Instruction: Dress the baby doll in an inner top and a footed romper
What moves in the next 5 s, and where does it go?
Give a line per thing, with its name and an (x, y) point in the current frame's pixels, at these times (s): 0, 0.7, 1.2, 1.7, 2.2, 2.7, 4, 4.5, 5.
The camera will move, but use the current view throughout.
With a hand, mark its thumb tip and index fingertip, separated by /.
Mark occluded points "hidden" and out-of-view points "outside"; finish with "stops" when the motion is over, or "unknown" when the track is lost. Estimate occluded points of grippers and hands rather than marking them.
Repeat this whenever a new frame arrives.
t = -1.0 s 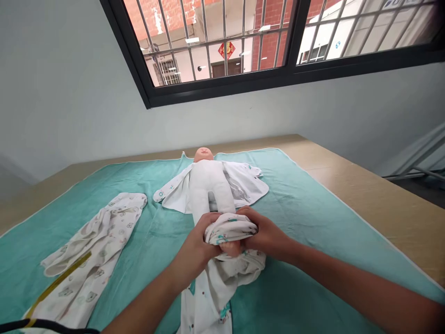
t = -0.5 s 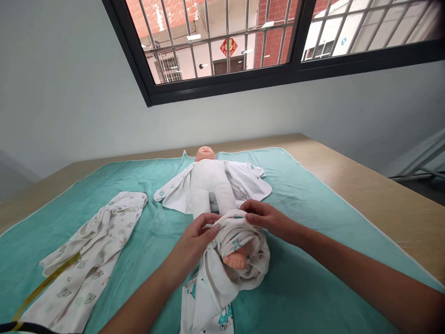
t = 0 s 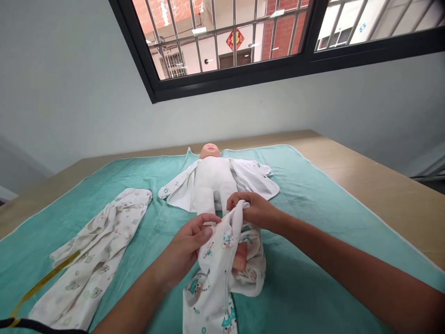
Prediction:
white baby pants with teal print: (221, 262) (212, 264) (207, 255) (209, 251) (204, 244) (209, 245) (198, 246) (200, 248) (203, 250)
left hand: (217, 227)/(221, 222) (215, 233)/(211, 236) (209, 203)/(213, 206) (204, 236)/(211, 238) (192, 205)/(198, 194) (208, 229)/(205, 214) unknown
right hand: (232, 217)/(230, 215) (226, 223)/(219, 223) (209, 231)/(203, 220) unknown

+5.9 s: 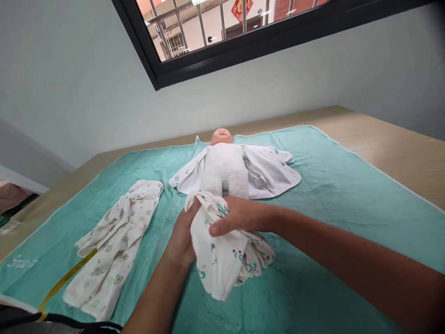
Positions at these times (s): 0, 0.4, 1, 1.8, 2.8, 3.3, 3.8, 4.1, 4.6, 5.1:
white baby pants with teal print: (222, 247) (232, 237) (229, 241) (215, 265) (215, 279) (219, 281) (223, 273) (227, 268) (226, 271) (233, 246)
left hand: (206, 196)/(216, 195) (227, 240)/(226, 215) (212, 230)/(217, 214) (184, 252)/(195, 234) (205, 277)/(202, 249) (204, 271)/(201, 248) (205, 244)/(204, 226) (205, 236)/(209, 220) (215, 265)/(204, 228) unknown
right hand: (209, 236)/(203, 225) (207, 213)/(204, 206) (212, 210)/(204, 207) (207, 268)/(199, 253) (212, 254)/(215, 238) (219, 276)/(226, 256) (221, 272)/(212, 244) (214, 257)/(213, 241) (227, 251)/(213, 228) (220, 217)/(219, 219)

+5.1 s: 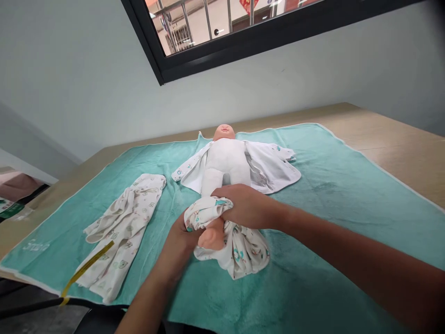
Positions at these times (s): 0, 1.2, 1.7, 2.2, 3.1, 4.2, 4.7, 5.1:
white baby pants with teal print: (231, 238) (233, 247) (229, 233) (226, 224) (230, 204) (230, 188) stops
right hand: (219, 211)/(218, 212) (240, 229)/(245, 230) (231, 208)/(239, 214) (238, 200)/(236, 199) (244, 165)/(238, 163) (243, 151)/(245, 152) (247, 153)/(245, 155) (246, 157)/(246, 157)

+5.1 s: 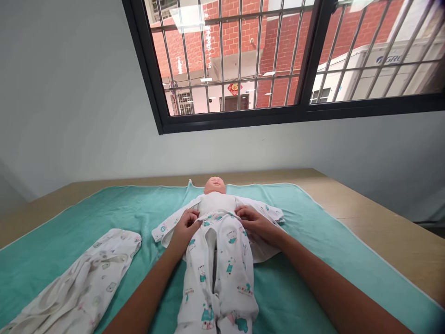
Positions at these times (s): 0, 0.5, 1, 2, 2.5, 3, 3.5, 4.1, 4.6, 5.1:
white baby pants with teal print: (219, 263) (218, 256) (220, 262) (223, 261) (224, 263) (223, 264) (225, 269) (225, 271) (225, 274) (224, 265)
left hand: (201, 221)/(196, 226) (198, 206)/(193, 213) (200, 211)/(201, 213) (201, 237)/(207, 222) (206, 226)/(205, 224) unknown
right hand: (238, 222)/(237, 220) (234, 210)/(234, 213) (235, 214)/(238, 216) (240, 230)/(234, 223) (238, 222)/(239, 221) (237, 222)/(240, 217) (236, 228)/(232, 216) (240, 221)/(240, 220) (232, 215)/(236, 215) (236, 205)/(241, 207)

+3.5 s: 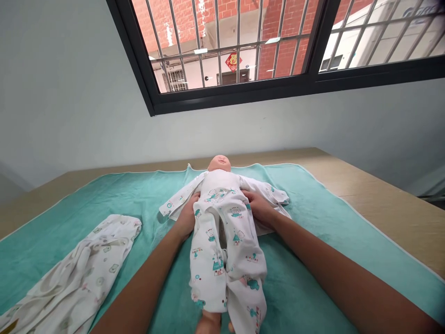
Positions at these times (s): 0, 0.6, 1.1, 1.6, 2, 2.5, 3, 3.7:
left hand: (210, 203)/(212, 197) (203, 205)/(200, 202) (205, 196)/(199, 202) (205, 180)/(201, 186) (206, 189)/(204, 191) (202, 183)/(199, 188) (202, 187)/(200, 191) (196, 189)/(196, 193)
right hand: (236, 209)/(232, 198) (240, 202)/(240, 201) (232, 197)/(236, 196) (236, 186)/(241, 189) (234, 183)/(235, 185) (243, 178)/(246, 181) (233, 180)/(233, 180) (239, 184)/(236, 183)

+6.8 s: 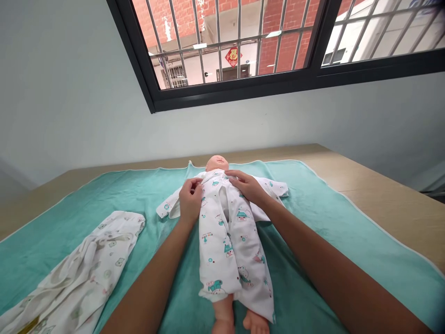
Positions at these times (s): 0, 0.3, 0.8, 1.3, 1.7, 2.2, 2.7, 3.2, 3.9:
white baby pants with teal print: (229, 234) (230, 239) (232, 246) (230, 238) (230, 238) (235, 241) (238, 241) (235, 239) (238, 243)
left hand: (200, 185)/(204, 184) (221, 189)/(216, 194) (223, 206)/(218, 215) (207, 314)/(215, 296) (207, 315)/(215, 304) outside/(273, 306) (268, 323)/outside (253, 322)/(263, 315) outside
right hand: (231, 180)/(224, 174) (226, 181)/(220, 176) (230, 198)/(223, 188) outside/(273, 328) (280, 324)/outside outside outside outside outside

